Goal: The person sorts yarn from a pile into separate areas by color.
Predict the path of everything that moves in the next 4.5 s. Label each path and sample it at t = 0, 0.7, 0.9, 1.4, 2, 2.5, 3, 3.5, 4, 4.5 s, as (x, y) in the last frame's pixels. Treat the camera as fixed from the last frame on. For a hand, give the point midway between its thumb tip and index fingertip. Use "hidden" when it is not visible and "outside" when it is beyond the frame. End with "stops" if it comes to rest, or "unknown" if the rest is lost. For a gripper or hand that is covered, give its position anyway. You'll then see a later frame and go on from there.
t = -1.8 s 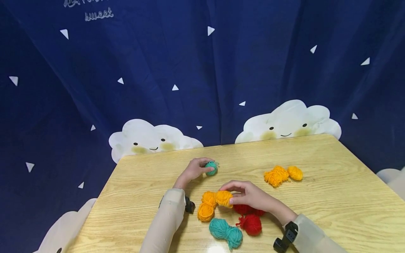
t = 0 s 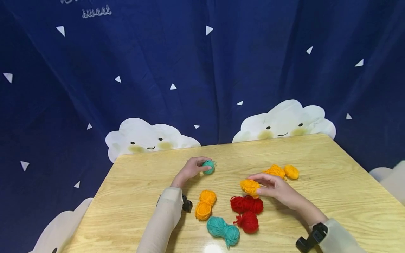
oval yellow yarn ball: (251, 188) (267, 185) (272, 184) (283, 184) (288, 183) (291, 183) (290, 184) stops
right hand: (254, 184) (269, 181) (274, 180) (285, 179) (291, 179) (294, 179) (291, 181) (288, 185) stops

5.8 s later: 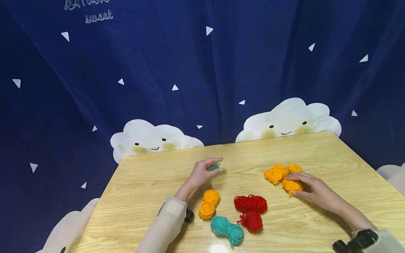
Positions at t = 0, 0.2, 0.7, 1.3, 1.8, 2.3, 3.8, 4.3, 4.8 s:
long red yarn skein: (251, 203) (251, 203) (251, 203) (251, 203) (251, 204) (250, 203) (235, 188) (223, 185) (212, 180)
left hand: (225, 164) (230, 169) (243, 184) (249, 200) (250, 203) (247, 201) (230, 186) (219, 183) (208, 179)

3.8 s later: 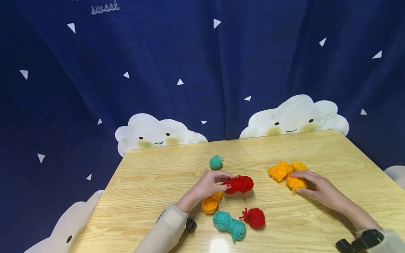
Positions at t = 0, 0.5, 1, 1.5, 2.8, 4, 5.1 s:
long red yarn skein: (239, 185) (226, 181) (215, 176) (202, 173) (175, 170) (174, 176) (174, 176)
left hand: (233, 182) (222, 179) (211, 175) (198, 173) (172, 170) (172, 176) (172, 175)
right hand: (293, 183) (293, 183) (293, 183) (293, 183) (293, 183) (293, 183) (273, 184)

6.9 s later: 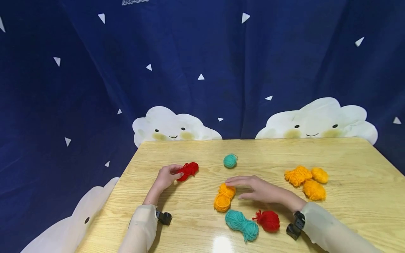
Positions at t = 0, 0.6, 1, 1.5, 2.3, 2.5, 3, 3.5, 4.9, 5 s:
yellow yarn skein with a tied waist: (225, 197) (225, 199) (231, 198) (232, 197) (237, 192) (240, 191) (250, 189) (261, 187) (281, 184) (283, 185)
right hand: (233, 191) (230, 196) (234, 195) (236, 193) (242, 188) (245, 187) (255, 185) (266, 184) (288, 184) (289, 185)

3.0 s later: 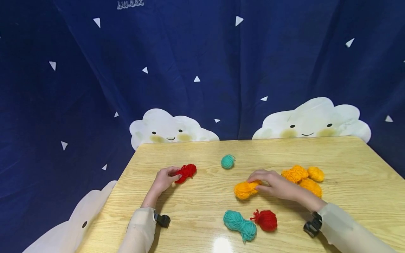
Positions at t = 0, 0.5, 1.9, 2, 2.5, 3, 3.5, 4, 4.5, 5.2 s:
yellow yarn skein with a tied waist: (247, 189) (258, 186) (278, 184) (280, 184) (284, 186) stops
left hand: (183, 173) (183, 173) (183, 174) (183, 174) (183, 174) (183, 173) (184, 168) (186, 164) (202, 168) (232, 181)
right hand: (252, 185) (263, 183) (284, 183) (286, 184) (290, 186) (292, 189) stops

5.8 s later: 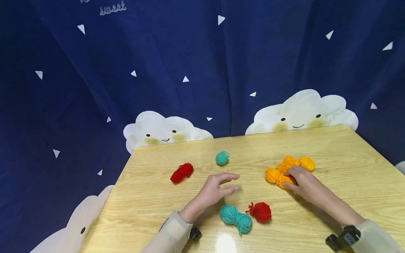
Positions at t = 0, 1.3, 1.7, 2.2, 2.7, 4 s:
round red yarn ball: (261, 212) (263, 214) (266, 215) (268, 214) (265, 205) (238, 186)
left hand: (240, 182) (268, 211) (271, 214) (273, 212) (268, 203) (241, 184)

